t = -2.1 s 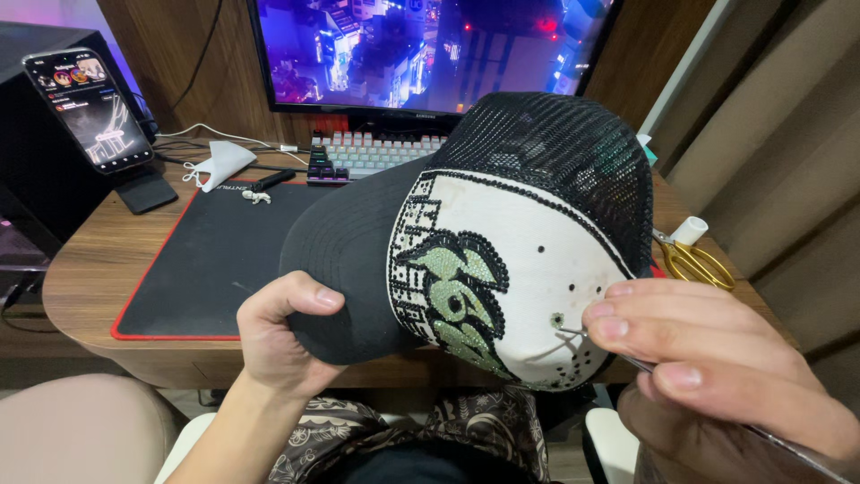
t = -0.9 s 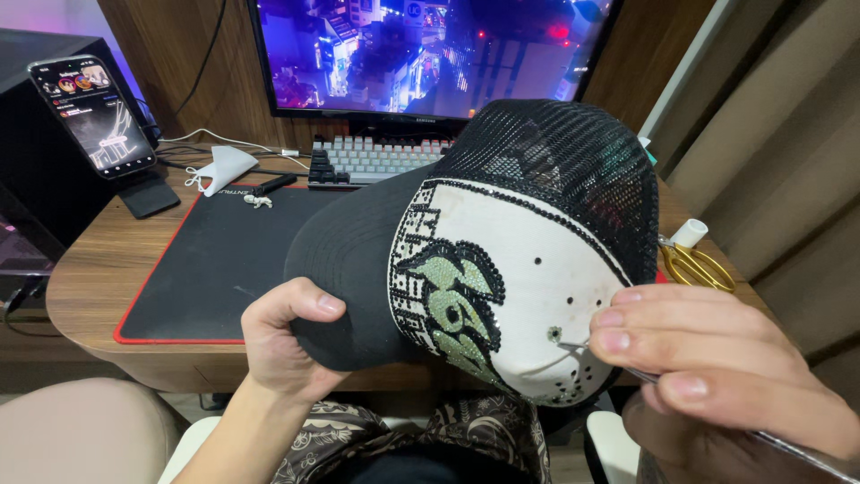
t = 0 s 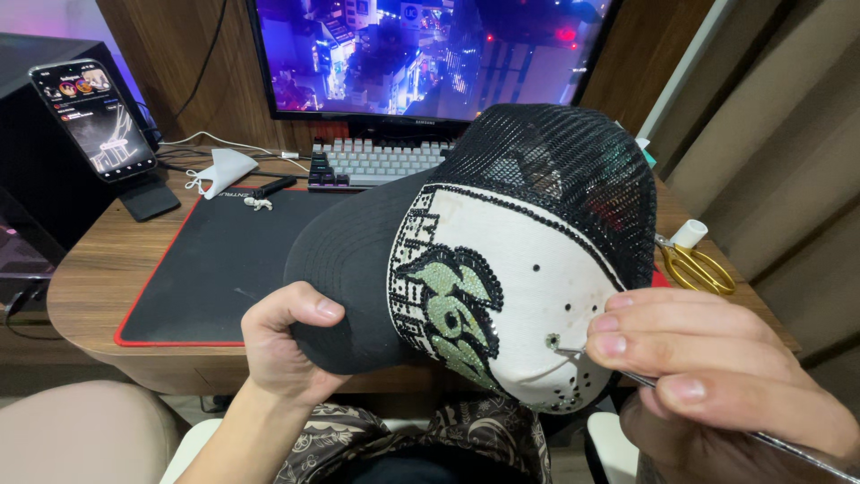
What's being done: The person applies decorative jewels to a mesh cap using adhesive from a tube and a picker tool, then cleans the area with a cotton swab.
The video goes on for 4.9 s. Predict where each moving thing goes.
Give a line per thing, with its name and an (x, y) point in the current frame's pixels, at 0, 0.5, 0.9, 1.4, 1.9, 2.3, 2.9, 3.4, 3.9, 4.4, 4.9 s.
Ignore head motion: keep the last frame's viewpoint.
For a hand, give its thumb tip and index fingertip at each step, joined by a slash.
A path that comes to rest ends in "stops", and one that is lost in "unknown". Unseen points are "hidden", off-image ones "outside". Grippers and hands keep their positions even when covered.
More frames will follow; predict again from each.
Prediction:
metal tweezers: (699, 405) (702, 400) (698, 379) (699, 385) (702, 388) (702, 391) (701, 390) (701, 385) (701, 391) (698, 386) (700, 382)
right hand: (655, 401)/(671, 390) (662, 398)/(697, 382) (661, 373)/(684, 364) (667, 381)/(693, 373) (673, 379)/(697, 374) (668, 382)/(694, 379) (668, 386)/(689, 376) (659, 379)/(690, 369) (662, 386)/(678, 377) (656, 383)/(678, 372) (664, 377)/(688, 370)

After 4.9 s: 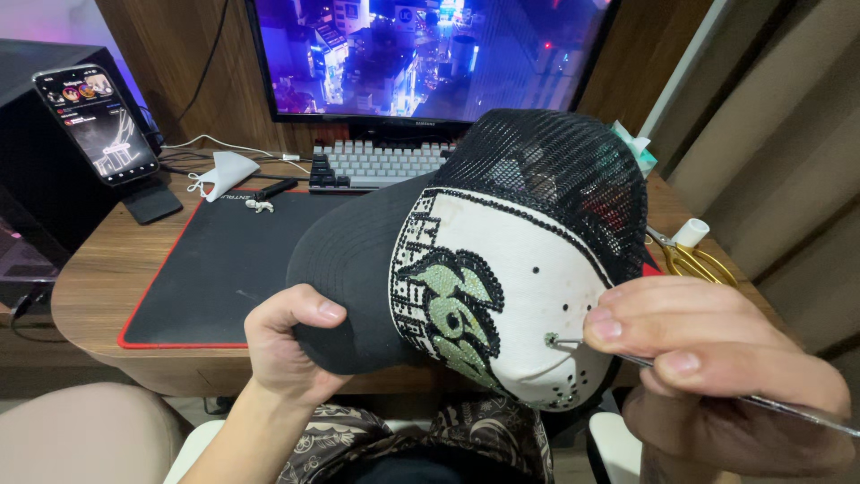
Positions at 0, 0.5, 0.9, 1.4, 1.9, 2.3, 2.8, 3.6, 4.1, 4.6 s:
black and white mesh cap: (482, 259) (484, 267) (479, 322) (474, 340) stops
metal tweezers: (699, 379) (706, 369) (706, 341) (664, 341) (663, 345) (662, 349) (666, 355) (665, 359) (678, 371) (678, 374)
left hand: (328, 310)/(366, 278) (337, 304)/(363, 297) (348, 285)/(383, 282) (357, 283)/(394, 278) stops
right hand: (662, 374)/(687, 367) (650, 359)/(675, 350) (655, 332)/(655, 331) (625, 336)/(603, 344) (612, 351)/(607, 349) (617, 356)/(605, 353) (622, 360)/(602, 362) (620, 365)/(603, 368) (646, 386)/(621, 377) (648, 389)/(619, 380)

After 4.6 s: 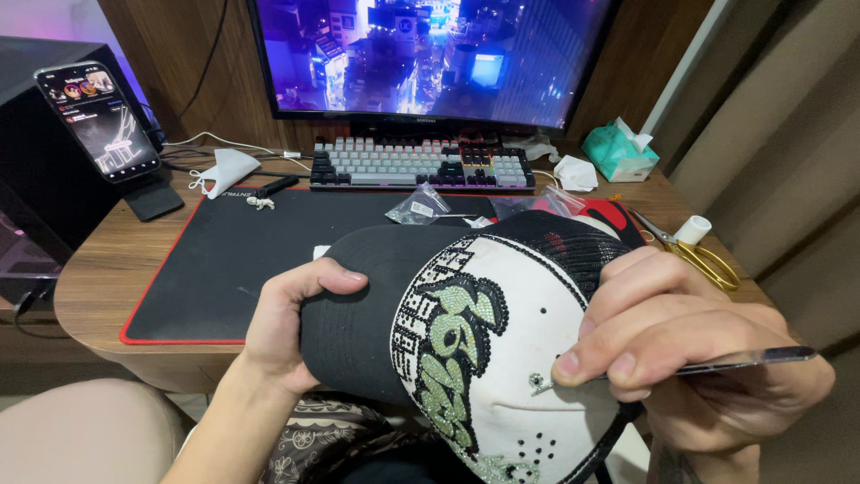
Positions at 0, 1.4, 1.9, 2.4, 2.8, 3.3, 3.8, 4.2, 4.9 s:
black and white mesh cap: (470, 339) (474, 342) (473, 341) (472, 342) (476, 323) (475, 313) (474, 314) (475, 313) (425, 187)
metal tweezers: (679, 370) (692, 364) (694, 363) (687, 372) (699, 384) (702, 372) (699, 373) (695, 369) (632, 188)
left hand: (353, 281)/(391, 276) (356, 283)/(394, 279) (355, 283)/(391, 281) (356, 282)/(396, 278) (349, 278)/(387, 272) (344, 276)/(373, 277) (345, 277)/(376, 278) (345, 277)/(380, 276) (359, 255)/(364, 202)
right hand: (647, 385)/(618, 377) (670, 378)/(632, 376) (669, 377)/(633, 371) (659, 388)/(630, 381) (658, 384)/(643, 387) (776, 373)/(635, 376) (723, 375)/(636, 374) (663, 373)/(638, 370) (625, 198)/(615, 178)

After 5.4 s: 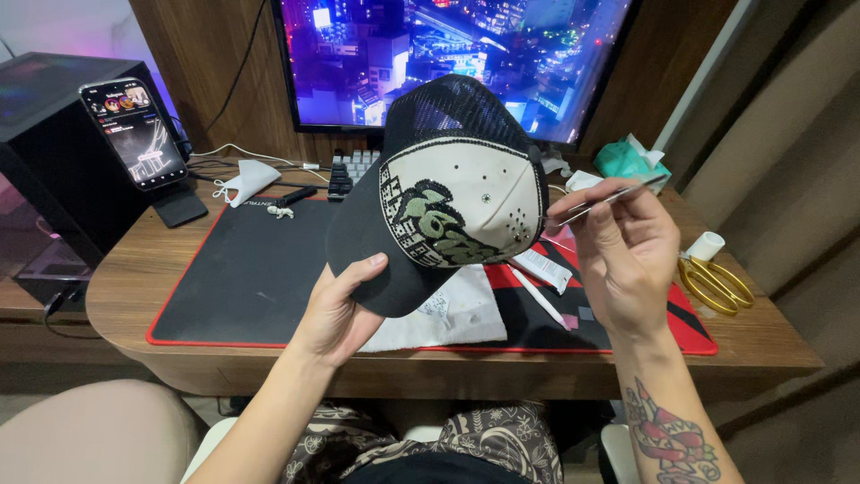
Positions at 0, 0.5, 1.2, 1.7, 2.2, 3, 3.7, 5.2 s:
black and white mesh cap: (439, 195) (396, 197) (395, 187) (420, 158) (328, 136) (325, 179) (408, 222) (451, 265)
metal tweezers: (607, 200) (505, 229) hidden hidden (514, 314) stops
B-7000 glue tube: (542, 269) (542, 269) (542, 269) (542, 269) (521, 257) (503, 247) (584, 190) (790, 234)
left hand: (382, 260)/(387, 213) (375, 241)/(365, 207) (374, 243)/(359, 202) (349, 237)/(371, 204) (271, 198)/(288, 162) (273, 190)/(299, 166) (348, 220)/(373, 203) (380, 254)/(419, 233)
right hand: (596, 209)/(586, 198) (505, 248)/(504, 241) (494, 289)/(500, 272) (456, 257)/(436, 254) (480, 251)/(478, 244) (501, 264)/(507, 237) (597, 198)/(571, 161) outside/(706, 223)

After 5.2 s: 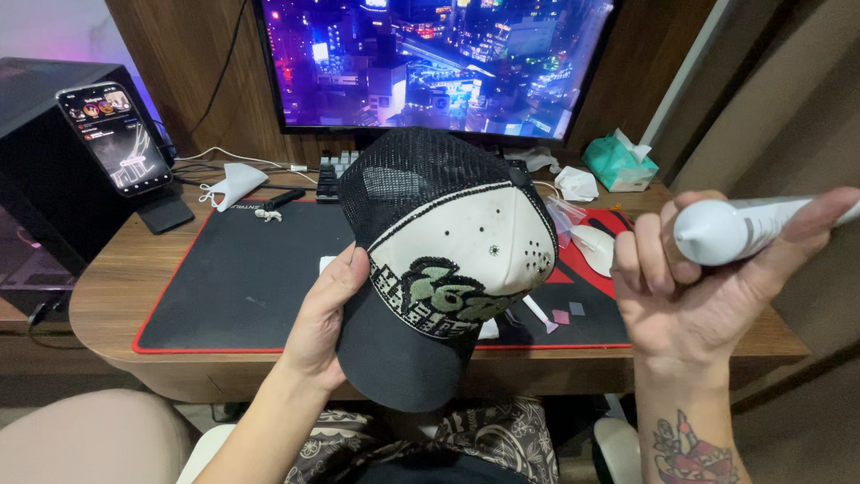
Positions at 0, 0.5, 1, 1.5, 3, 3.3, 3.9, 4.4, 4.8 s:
black and white mesh cap: (437, 263) (437, 262) (436, 265) (449, 270) (471, 290) (476, 297) stops
B-7000 glue tube: (766, 225) (752, 228) (743, 227) (776, 244) (837, 258) (823, 279) (817, 277) (797, 276) (802, 279)
left hand: (365, 255)/(404, 232) (366, 254)/(405, 233) (366, 257)/(402, 232) (375, 261)/(414, 235) (398, 285)/(436, 262) (404, 291)/(443, 270) stops
right hand: (844, 237)/(684, 216) (745, 199)/(670, 203) (774, 196)/(669, 226) (750, 231)/(674, 222) (667, 254)/(648, 241) (628, 270)/(631, 251) (627, 273)/(628, 256) (622, 273)/(619, 253) (621, 275)/(619, 253)

